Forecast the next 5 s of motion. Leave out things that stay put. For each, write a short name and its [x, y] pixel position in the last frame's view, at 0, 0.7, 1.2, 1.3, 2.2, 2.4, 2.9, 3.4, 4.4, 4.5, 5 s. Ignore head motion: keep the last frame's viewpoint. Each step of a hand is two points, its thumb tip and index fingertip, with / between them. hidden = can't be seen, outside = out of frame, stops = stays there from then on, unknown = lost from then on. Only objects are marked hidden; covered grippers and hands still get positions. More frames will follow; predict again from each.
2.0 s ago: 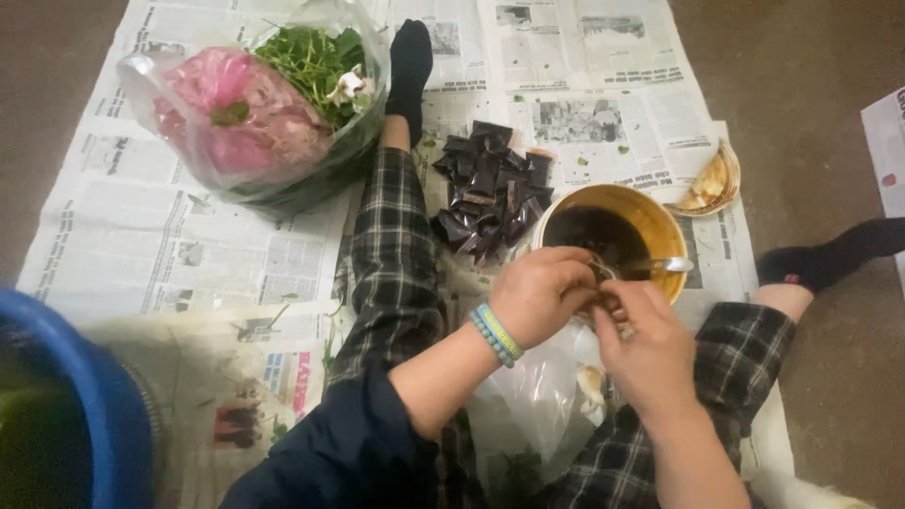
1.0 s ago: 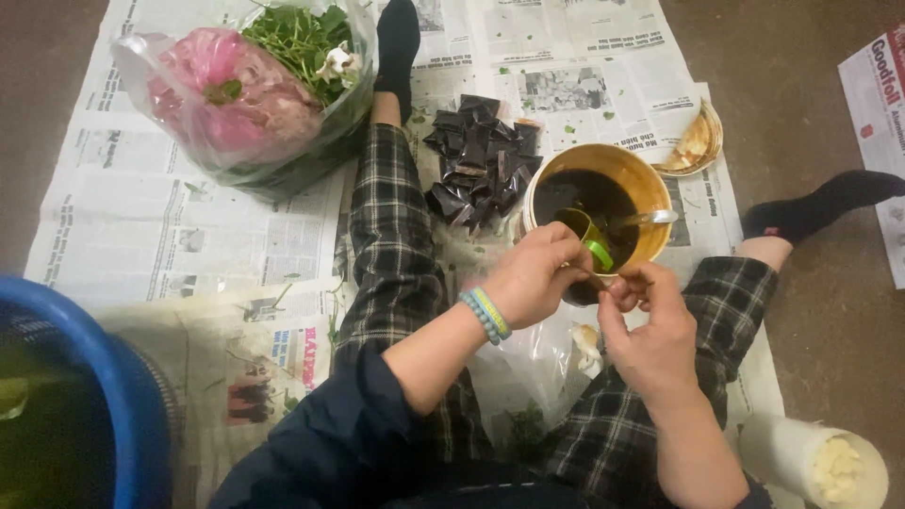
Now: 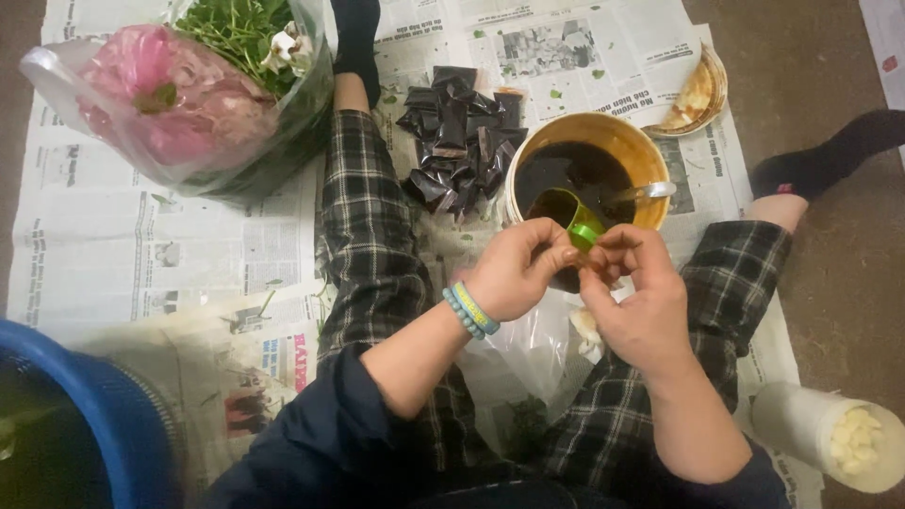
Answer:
small clear zip sauce bag: [570, 274] [582, 274] [520, 190] [496, 143] hidden hidden hidden hidden hidden hidden hidden
white paper tissue: hidden hidden [638, 281] [638, 281] [582, 294] [589, 308] [554, 331] [529, 333] [568, 329] [579, 332] [593, 286]
left hand: [575, 253]/[569, 261] [569, 250]/[562, 261] [500, 157]/[507, 166] [464, 124]/[473, 132] [536, 314]/[537, 314] [533, 311]/[531, 311] [529, 306]/[533, 305] [534, 328]/[534, 319] [560, 348]/[576, 337] [565, 361]/[581, 342] [577, 352]/[573, 321]
right hand: [584, 271]/[601, 241] [606, 287]/[640, 246] [681, 281]/[701, 264] [637, 285]/[655, 273] [593, 291]/[595, 285] [611, 310]/[611, 295] [529, 348]/[524, 326] [517, 381]/[531, 347] [570, 313]/[555, 336] [579, 312]/[563, 332] [581, 294]/[592, 295]

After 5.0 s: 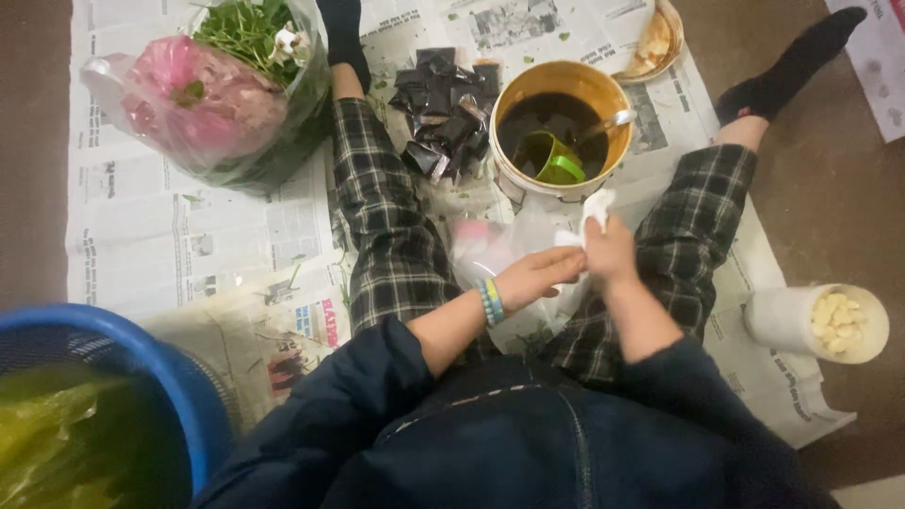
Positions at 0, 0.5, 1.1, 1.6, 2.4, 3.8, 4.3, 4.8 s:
small clear zip sauce bag: hidden hidden [541, 216] [535, 256] [529, 253] [539, 261] [529, 213] [489, 183]
white paper tissue: [590, 216] [557, 279] [552, 272] stops
left hand: [578, 263]/[574, 246] [486, 256]/[485, 248] [502, 281]/[496, 276] [535, 238]/[528, 248] [526, 245]/[525, 252] [524, 265]/[531, 255] [519, 224]/[514, 220] [490, 175]/[487, 167]
right hand: [579, 224]/[591, 227] [568, 290]/[569, 271] [547, 224]/[556, 211] [547, 254]/[547, 246] [531, 261]/[533, 240] [548, 265]/[544, 248] [545, 207]/[550, 194] [532, 155]/[543, 145]

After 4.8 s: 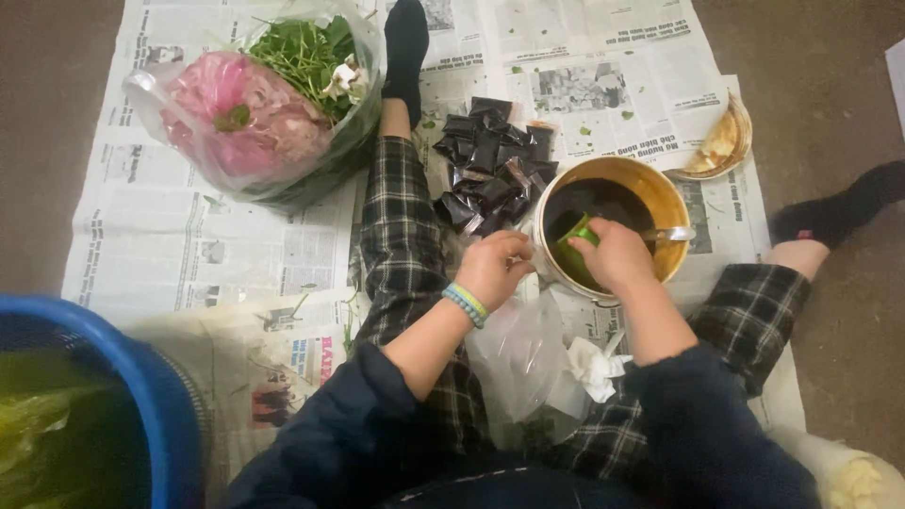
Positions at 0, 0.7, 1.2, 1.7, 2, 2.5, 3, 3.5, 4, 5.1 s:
small clear zip sauce bag: [529, 274] [547, 246] [548, 247] [548, 249] [550, 247] [551, 253] [556, 272] [544, 317] [546, 316] [558, 319]
green plastic cup: [574, 240] [617, 202] [621, 214] [641, 207] [633, 204] [584, 246] [574, 262] stops
left hand: [531, 266]/[529, 258] [547, 254]/[544, 250] [548, 258]/[545, 250] [544, 260]/[540, 256] [545, 261]/[539, 255] [546, 265]/[542, 262] [552, 279]/[550, 277] [545, 297]/[549, 282] [546, 300]/[543, 298] [565, 297]/[558, 304]
right hand: [574, 246]/[587, 235] [638, 231]/[655, 225] [633, 253]/[654, 242] [641, 254]/[662, 247] [669, 242]/[682, 237] [590, 253]/[602, 247] [556, 296]/[555, 275] [568, 319]/[565, 320] [568, 319]/[578, 317] [562, 319]/[573, 303]

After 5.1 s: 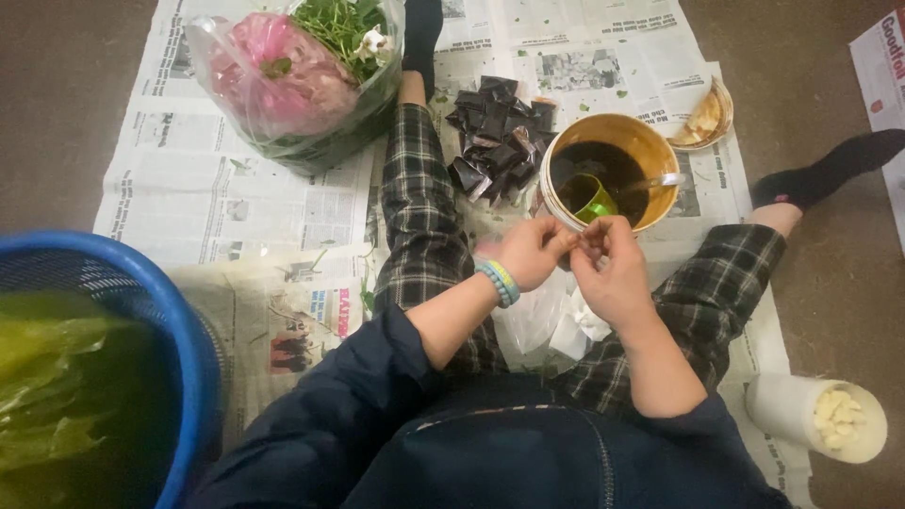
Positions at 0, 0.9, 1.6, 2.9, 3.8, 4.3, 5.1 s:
small clear zip sauce bag: [571, 254] [497, 226] hidden hidden hidden hidden hidden
small clear zip sauce bag: hidden hidden hidden [538, 300] [536, 321] [541, 330] [545, 314]
left hand: [577, 238]/[569, 248] [489, 212]/[488, 226] [493, 152]/[496, 160] [539, 289]/[533, 296] [541, 316]/[534, 324] [541, 314]/[534, 321] [542, 313]/[530, 309]
right hand: [576, 249]/[587, 232] [593, 305]/[601, 286] [548, 308]/[546, 296] [543, 301]/[543, 284] [542, 332]/[540, 319] [547, 320]/[543, 311] [556, 319]/[555, 306]

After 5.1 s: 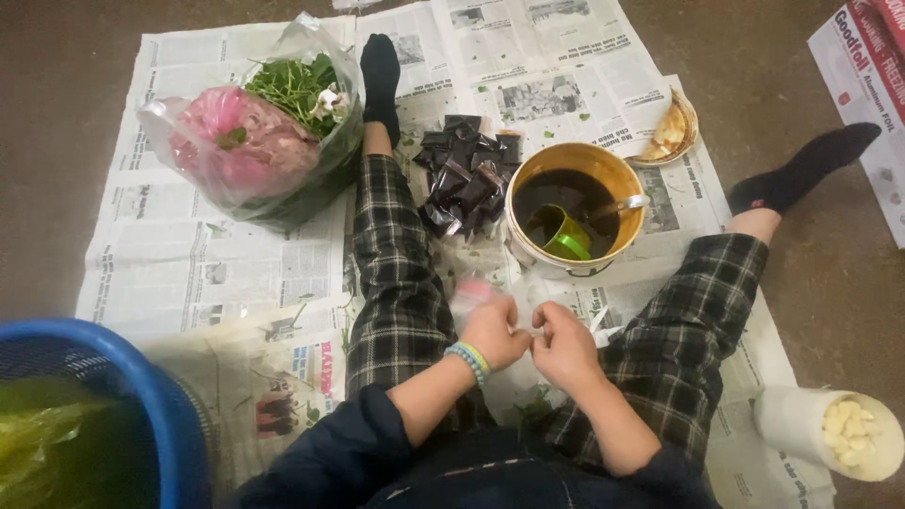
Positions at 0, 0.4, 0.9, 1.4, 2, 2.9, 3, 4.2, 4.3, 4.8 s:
small clear zip sauce bag: [527, 336] [553, 324] [516, 252] [510, 226] [526, 204] [520, 202] [522, 200] [526, 212] [522, 224] [515, 260]
green plastic cup: [559, 232] [559, 232] [556, 219] [541, 201] [578, 157] [581, 137] [570, 142] [557, 205] stops
left hand: [524, 336]/[512, 333] [534, 339]/[540, 333] [517, 259]/[509, 258] [514, 236]/[507, 233] [525, 214]/[521, 209] [519, 213]/[514, 209] [517, 214]/[513, 208] [522, 226]/[523, 222] [518, 228]/[521, 214] [517, 255]/[518, 240]
right hand: [539, 340]/[537, 327] [568, 323]/[561, 302] [573, 243]/[586, 220] [543, 209]/[546, 196] [598, 175]/[614, 175] [594, 173]/[612, 161] [606, 164]/[617, 157] [527, 238]/[524, 217] [525, 235]/[522, 223] [534, 259]/[530, 258]

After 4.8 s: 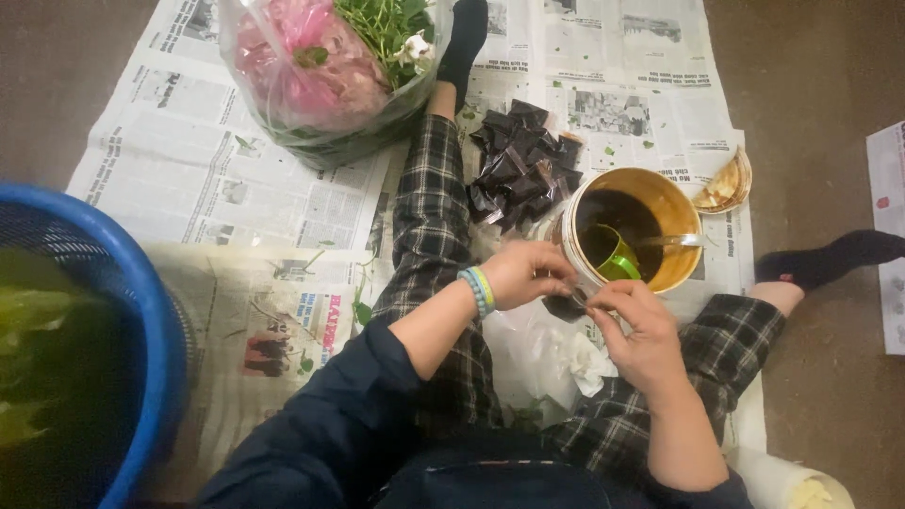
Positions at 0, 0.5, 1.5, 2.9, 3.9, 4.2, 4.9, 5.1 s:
small clear zip sauce bag: [567, 301] [585, 308] [564, 320] hidden hidden hidden hidden hidden
small clear zip sauce bag: hidden hidden hidden hidden [537, 341] [556, 339] [564, 329] [556, 335]
left hand: [567, 295]/[572, 280] [581, 299]/[584, 294] [575, 313]/[572, 307] [528, 257]/[524, 256] [527, 357]/[527, 355] [552, 355]/[548, 328] [555, 312]/[549, 317] [549, 315]/[548, 318]
right hand: [591, 308]/[588, 306] [602, 318]/[618, 296] [581, 323]/[591, 294] [554, 351]/[553, 335] [534, 351]/[540, 347] [569, 345]/[568, 342] [577, 330]/[574, 327] [576, 336]/[567, 323]

